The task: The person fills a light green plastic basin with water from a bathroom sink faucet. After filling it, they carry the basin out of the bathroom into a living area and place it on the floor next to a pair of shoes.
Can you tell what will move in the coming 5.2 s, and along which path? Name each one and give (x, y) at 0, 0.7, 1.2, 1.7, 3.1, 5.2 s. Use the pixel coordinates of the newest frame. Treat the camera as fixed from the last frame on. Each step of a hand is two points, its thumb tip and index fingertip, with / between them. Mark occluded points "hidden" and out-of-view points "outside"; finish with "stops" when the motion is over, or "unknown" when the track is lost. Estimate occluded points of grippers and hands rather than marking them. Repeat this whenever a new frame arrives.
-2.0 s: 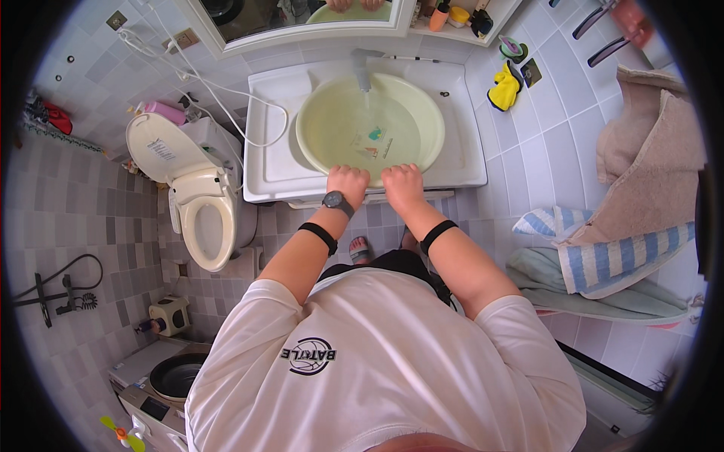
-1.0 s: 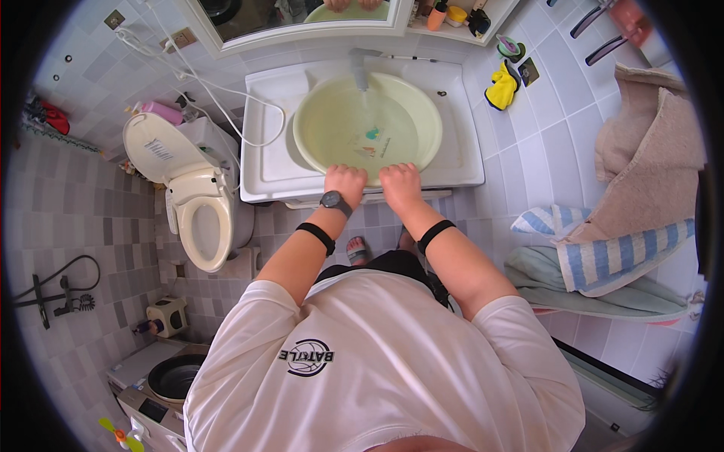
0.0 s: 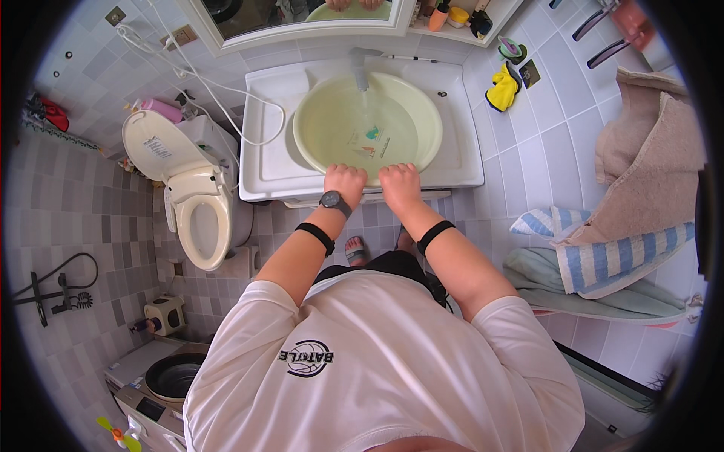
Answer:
left hand: (357, 180)/(357, 182) (372, 190)/(369, 189) (374, 191)/(371, 190) (370, 191)/(367, 191) (372, 191)/(368, 189) (366, 183)/(367, 185)
right hand: (388, 179)/(388, 180) (388, 180)/(387, 182) (390, 176)/(385, 163) (576, 328)/(473, 342) (424, 159)/(389, 148) (383, 181)/(384, 183)

